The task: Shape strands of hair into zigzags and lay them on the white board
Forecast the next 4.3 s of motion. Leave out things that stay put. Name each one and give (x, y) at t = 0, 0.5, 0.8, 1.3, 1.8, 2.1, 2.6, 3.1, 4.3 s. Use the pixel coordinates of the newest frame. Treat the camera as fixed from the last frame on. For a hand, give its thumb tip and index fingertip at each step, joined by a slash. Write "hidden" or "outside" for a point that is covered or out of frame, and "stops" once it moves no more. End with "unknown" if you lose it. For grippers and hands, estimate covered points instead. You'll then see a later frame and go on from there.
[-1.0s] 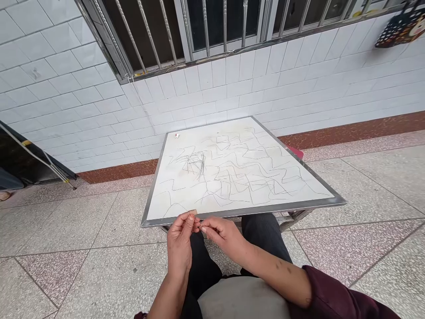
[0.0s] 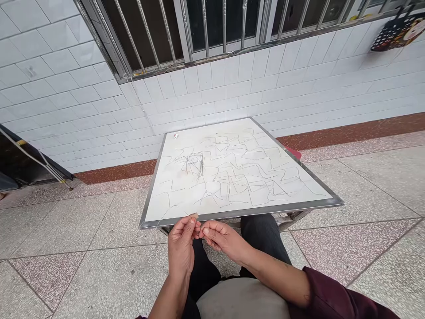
thin hair strand: (201, 229) (201, 229) (201, 229) (204, 230) (204, 229) (203, 229) (205, 229) (206, 230) (210, 232)
left hand: (194, 219)/(195, 217) (197, 221)/(196, 217) (197, 221)/(197, 218) (205, 227)/(205, 225) (200, 222)/(201, 220) (202, 225)/(203, 222) (194, 221)/(195, 219) (203, 225)/(199, 216) (210, 231)/(204, 215)
right hand: (204, 228)/(203, 239) (203, 229)/(200, 236) (204, 231)/(200, 237) (209, 239)/(206, 248) (210, 232)/(213, 240) (207, 239)/(210, 242) (214, 219)/(211, 211) (208, 221)/(208, 226) (215, 216)/(213, 226)

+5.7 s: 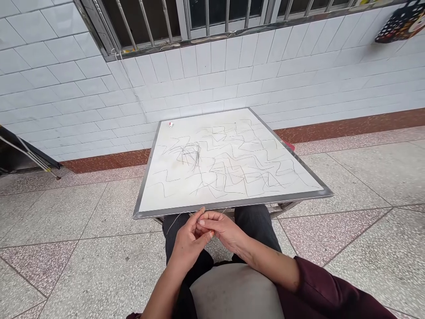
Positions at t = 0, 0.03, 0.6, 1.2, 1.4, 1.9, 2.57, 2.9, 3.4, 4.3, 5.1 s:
thin hair strand: (197, 222) (197, 221) (191, 218) (189, 220) (190, 220) (189, 220) (187, 223) (188, 222) (177, 228) (160, 191) (159, 196)
left hand: (213, 232)/(206, 209) (210, 229)/(205, 210) (187, 214)/(185, 209) (186, 216)/(185, 211) (187, 216)/(186, 210) (184, 216)/(184, 211) (181, 218)/(179, 212) (183, 217)/(181, 212) (166, 211)/(165, 206) (156, 195)/(154, 190) (156, 215)/(156, 208)
right hand: (200, 222)/(200, 224) (200, 221)/(201, 224) (226, 196)/(217, 196) (193, 221)/(198, 228) (194, 221)/(197, 228) (194, 222)/(194, 228) (192, 225)/(188, 229) (194, 222)/(192, 228) (195, 239)/(182, 235) (241, 223)/(237, 222) (239, 225)/(236, 223)

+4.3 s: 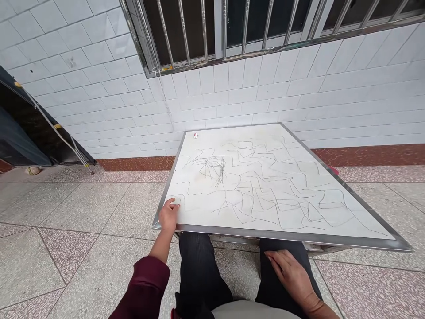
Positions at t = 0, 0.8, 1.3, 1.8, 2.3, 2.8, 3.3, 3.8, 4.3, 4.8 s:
left hand: (177, 205)/(175, 200) (176, 227)/(177, 220) (180, 222)/(181, 217) (174, 220)/(177, 213) (180, 221)/(178, 214) (182, 218)/(184, 209) (184, 211)/(185, 204) (181, 209)/(180, 202) (181, 210)/(179, 201) (167, 204)/(166, 199)
right hand: (271, 258)/(265, 254) (268, 259)/(264, 256) (268, 259)/(264, 256) (269, 258)/(264, 256) (267, 258)/(263, 256) (268, 257)/(263, 256) (267, 257)/(262, 255) (267, 256)/(261, 255) (262, 257)/(258, 258) (220, 187)/(216, 187)

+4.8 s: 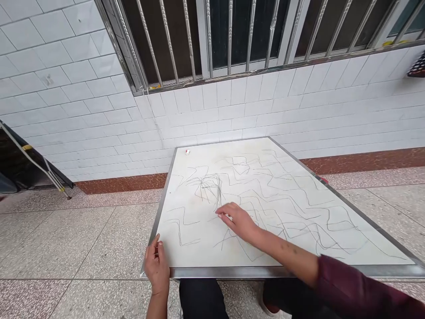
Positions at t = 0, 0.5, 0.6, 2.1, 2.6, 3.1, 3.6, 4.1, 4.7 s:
thin hair strand: hidden hidden (175, 188) outside (245, 312) (261, 306) outside (254, 302) (255, 305)
left hand: (160, 243)/(158, 235) (163, 244)/(163, 237) (164, 245)/(163, 238) (234, 280)/(223, 261) outside outside outside (251, 314)/(239, 286) outside/(235, 288)
right hand: (222, 216)/(217, 216) (181, 192)/(179, 191) (183, 193)/(178, 195) unknown

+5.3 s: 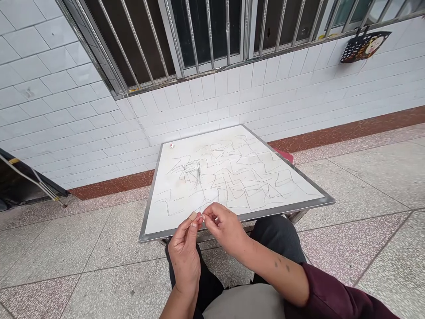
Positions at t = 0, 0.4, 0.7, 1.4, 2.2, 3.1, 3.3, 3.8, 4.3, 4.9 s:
thin hair strand: (202, 217) (197, 219) (197, 219) (196, 222) (192, 227) (189, 234) (190, 232) (191, 240) (190, 236) (194, 236)
left hand: (194, 222)/(192, 214) (189, 220)/(187, 213) (191, 221)/(189, 213) (189, 216)/(187, 209) (187, 215)/(181, 208) (182, 217)/(170, 207) (183, 218)/(173, 206) (178, 221)/(166, 208) (185, 228)/(173, 215) (187, 229)/(180, 218)
right hand: (205, 217)/(204, 220) (202, 223)/(198, 223) (202, 222)/(200, 224) (198, 223)/(198, 225) (194, 229)/(195, 234) (191, 235)/(193, 245) (192, 232)/(195, 244) (193, 242)/(195, 253) (195, 242)/(195, 249) (197, 242)/(196, 251)

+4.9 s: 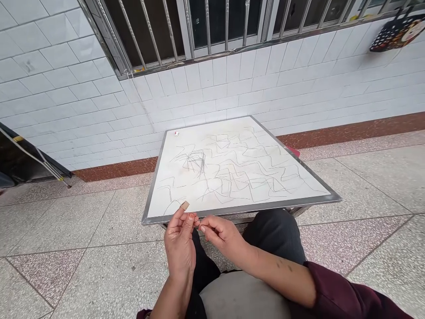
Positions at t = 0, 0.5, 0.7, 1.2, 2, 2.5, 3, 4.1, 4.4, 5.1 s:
thin hair strand: (199, 222) (199, 225) (202, 226) (200, 222) (202, 226) (205, 228) (187, 221) (166, 204) stops
left hand: (192, 214)/(185, 203) (195, 217)/(189, 206) (199, 221)/(193, 209) (198, 220)/(192, 210) (195, 221)/(188, 210) (196, 222)/(188, 210) (179, 218)/(171, 210) (164, 208)/(164, 202) (164, 207)/(163, 202) (168, 211)/(164, 203)
right hand: (201, 227)/(200, 235) (205, 231)/(201, 236) (211, 233)/(211, 243) (209, 227)/(211, 233) (208, 228)/(206, 218) (214, 217)/(210, 216) (217, 222)/(212, 221) (235, 234)/(235, 238) (236, 234)/(235, 238) (240, 235)/(239, 238)

